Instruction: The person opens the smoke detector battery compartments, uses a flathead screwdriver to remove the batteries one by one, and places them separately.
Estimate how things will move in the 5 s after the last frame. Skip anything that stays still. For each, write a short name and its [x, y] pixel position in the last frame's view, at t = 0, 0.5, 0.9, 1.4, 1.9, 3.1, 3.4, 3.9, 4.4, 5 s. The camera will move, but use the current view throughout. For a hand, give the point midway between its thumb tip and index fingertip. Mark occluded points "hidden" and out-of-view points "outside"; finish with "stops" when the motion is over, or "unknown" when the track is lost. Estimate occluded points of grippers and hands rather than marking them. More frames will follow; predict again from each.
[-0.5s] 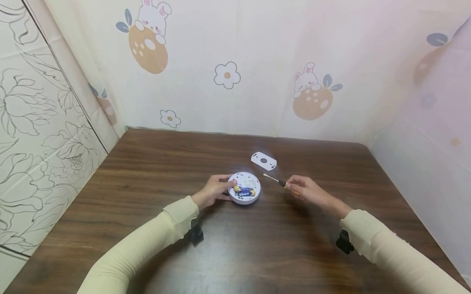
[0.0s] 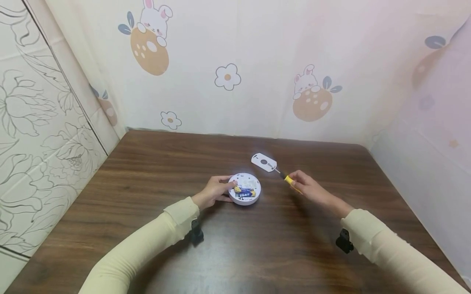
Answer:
yellow-handled screwdriver: [288, 179] [288, 179] [288, 183] [289, 183] [289, 184] [298, 183] stops
right hand: [298, 181] [301, 181] [302, 185] [302, 186] [303, 187] [270, 186] [261, 193] [258, 198] [259, 197] [261, 193]

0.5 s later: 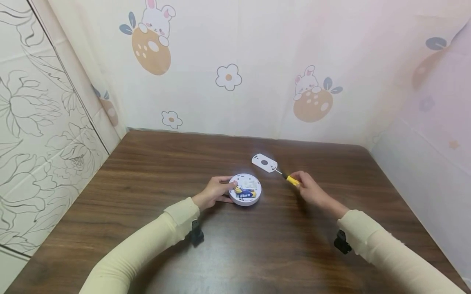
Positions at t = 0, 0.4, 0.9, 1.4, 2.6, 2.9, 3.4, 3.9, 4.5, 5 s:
yellow-handled screwdriver: [289, 179] [289, 183] [291, 184] [290, 184] [299, 182] stops
blue and yellow battery: [247, 195] [247, 194] [248, 194] [250, 198] [249, 197] [249, 197] [250, 197] [251, 196] [253, 193] [253, 181]
right hand: [302, 181] [303, 186] [303, 186] [303, 188] [270, 187] [262, 194] [259, 199] [260, 198] [261, 193] [261, 180]

